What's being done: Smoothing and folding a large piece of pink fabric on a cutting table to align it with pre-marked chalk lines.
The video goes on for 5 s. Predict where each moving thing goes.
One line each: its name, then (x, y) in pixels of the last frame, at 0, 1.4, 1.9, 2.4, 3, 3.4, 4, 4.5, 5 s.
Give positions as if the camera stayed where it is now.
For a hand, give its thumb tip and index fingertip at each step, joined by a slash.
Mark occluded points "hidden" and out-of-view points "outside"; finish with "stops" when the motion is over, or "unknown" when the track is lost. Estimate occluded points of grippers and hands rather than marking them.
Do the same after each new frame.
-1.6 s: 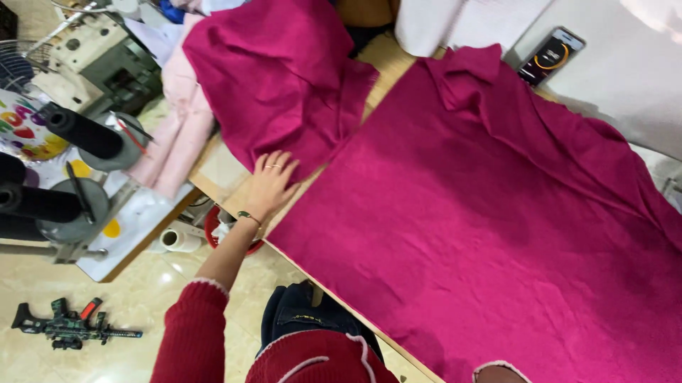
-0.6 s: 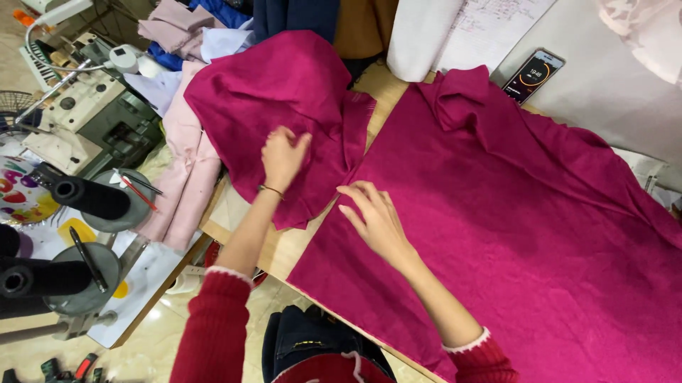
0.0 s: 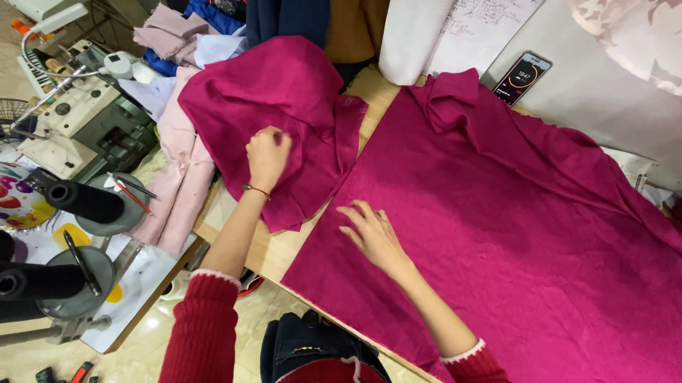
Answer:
chalk-marked magenta fabric piece: (273, 122) (381, 160) (506, 208) (493, 268) (455, 266) (463, 274) (462, 270) (485, 284) (567, 252)
right hand: (342, 231)/(338, 213) (423, 131)/(446, 69) (603, 237)/(619, 246) (577, 372)/(576, 360) (563, 352)/(587, 357) outside outside outside outside

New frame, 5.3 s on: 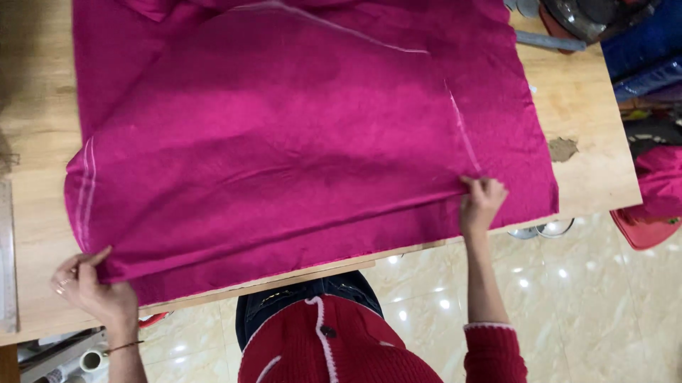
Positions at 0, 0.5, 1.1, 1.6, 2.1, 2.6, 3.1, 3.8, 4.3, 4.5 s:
chalk-marked magenta fabric piece: (282, 133) (274, 144) (281, 164) (275, 156) (278, 164) (274, 167) (270, 169) (267, 172) (257, 143) (254, 142)
left hand: (99, 260)/(106, 249) (78, 277)/(73, 279) (120, 256)/(97, 253) (104, 270)/(89, 260) (104, 281)/(94, 269) (111, 204)/(89, 200) (183, 75)/(175, 80) (229, 96)/(220, 65) (166, 7)/outside outside
right hand: (474, 195)/(463, 175) (459, 206)/(456, 191) (457, 189)/(463, 186) (466, 208)/(475, 202) (463, 215)/(469, 206) (447, 168)/(456, 157) (311, 61)/(314, 48) (293, 59)/(278, 39) (309, 65)/(305, 42) (312, 64)/(314, 45)

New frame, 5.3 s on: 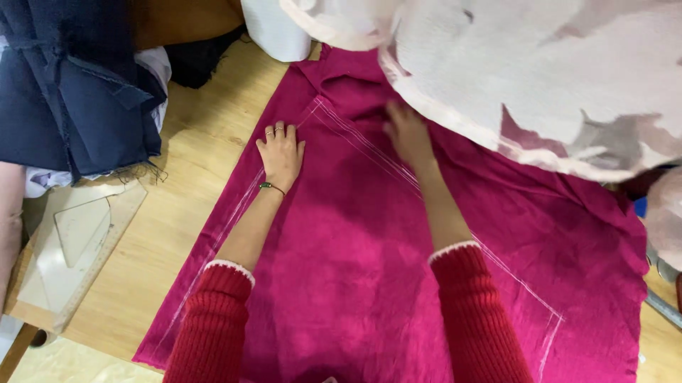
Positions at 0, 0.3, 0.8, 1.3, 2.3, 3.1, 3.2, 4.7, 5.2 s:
chalk-marked magenta fabric piece: (346, 266) (343, 265) (342, 264) (336, 280) (347, 307) (317, 297) (312, 297) (334, 276) (313, 283)
left hand: (304, 143)/(292, 128) (304, 135)/(290, 126) (296, 136)/(287, 123) (245, 265)/(225, 251) (191, 330)/(174, 318) (154, 340)/(153, 347) (153, 343)/(150, 351) (168, 339)/(163, 339) (152, 339)/(144, 327)
right hand: (385, 122)/(388, 100) (388, 123)/(402, 96) (366, 87)/(376, 58) (386, 188)/(391, 166) (280, 206)/(268, 194) (254, 161)/(253, 161) (248, 162)/(246, 162) (317, 99)/(319, 98) (296, 144)/(297, 125)

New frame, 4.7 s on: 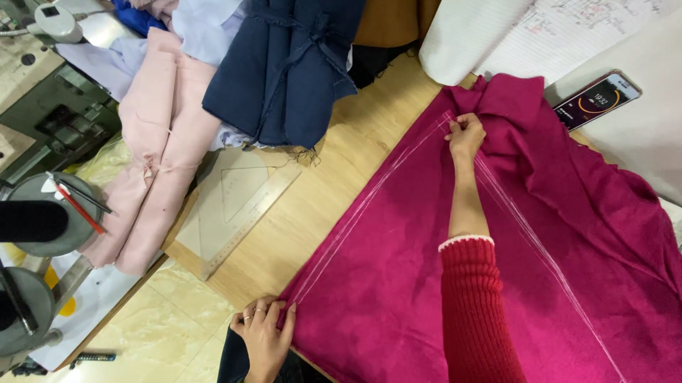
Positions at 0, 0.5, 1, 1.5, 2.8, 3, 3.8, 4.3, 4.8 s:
chalk-marked magenta fabric piece: (453, 293) (450, 296) (464, 304) (480, 327) (479, 323) (498, 337) (472, 326) (489, 334) (490, 334)
left hand: (293, 307)/(287, 305) (284, 304)/(280, 290) outside/(370, 369) outside outside outside outside outside outside
right hand: (453, 121)/(457, 121) (443, 160)/(454, 145) (493, 376)/(512, 370) outside outside outside (610, 376)/(626, 369) outside outside

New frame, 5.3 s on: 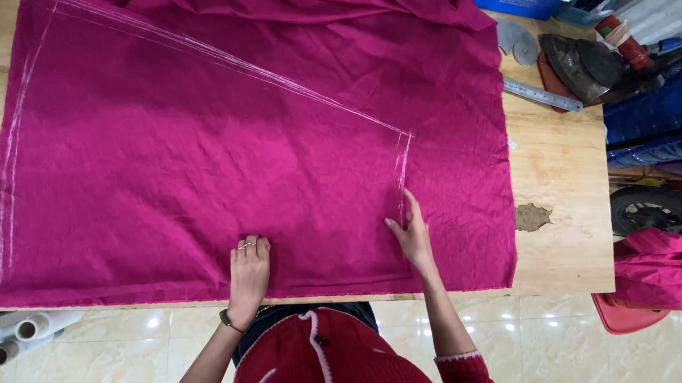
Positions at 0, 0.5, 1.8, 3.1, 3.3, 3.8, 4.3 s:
chalk-marked magenta fabric piece: (197, 170) (198, 172) (205, 180) (206, 165) (208, 163) (213, 163) (227, 167)
left hand: (264, 244)/(262, 242) (260, 241)/(252, 244) (272, 195)/(270, 189) (326, 108)/(325, 95) (340, 115)/(340, 104) (343, 105)/(338, 103) (372, 128)/(375, 119)
right hand: (388, 222)/(405, 191) (393, 231)/(400, 206) (391, 241)/(396, 224) (397, 256)/(413, 243) (393, 253)/(409, 240) (394, 252)/(411, 239) (393, 263)/(409, 269)

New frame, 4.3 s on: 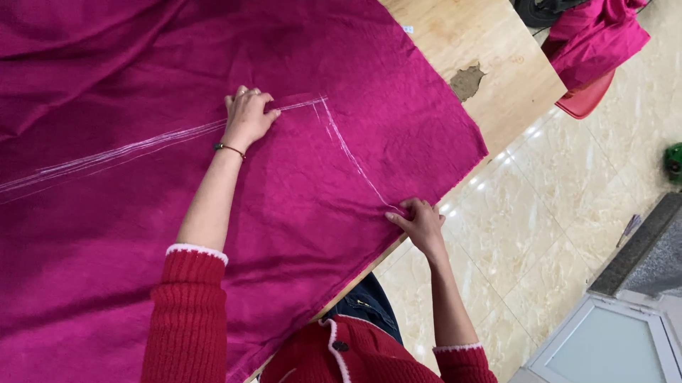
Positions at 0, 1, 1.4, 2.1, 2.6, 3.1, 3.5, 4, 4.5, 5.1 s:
chalk-marked magenta fabric piece: (181, 255) (182, 253) (173, 251) (184, 277) (187, 300) (188, 295) (171, 296) (161, 313) (168, 298) (176, 313)
left hand: (277, 114)/(273, 104) (274, 111)/(276, 102) (266, 108)/(267, 99) (351, 252)/(329, 228) outside outside outside outside outside outside
right hand: (384, 216)/(400, 208) (398, 212)/(401, 200) (372, 232)/(366, 227) (368, 147)/(369, 135) (359, 183)/(357, 163) (397, 202)/(405, 184) (402, 202)/(411, 201) (397, 214)/(410, 222) (403, 206)/(412, 193) (402, 206)/(406, 190)

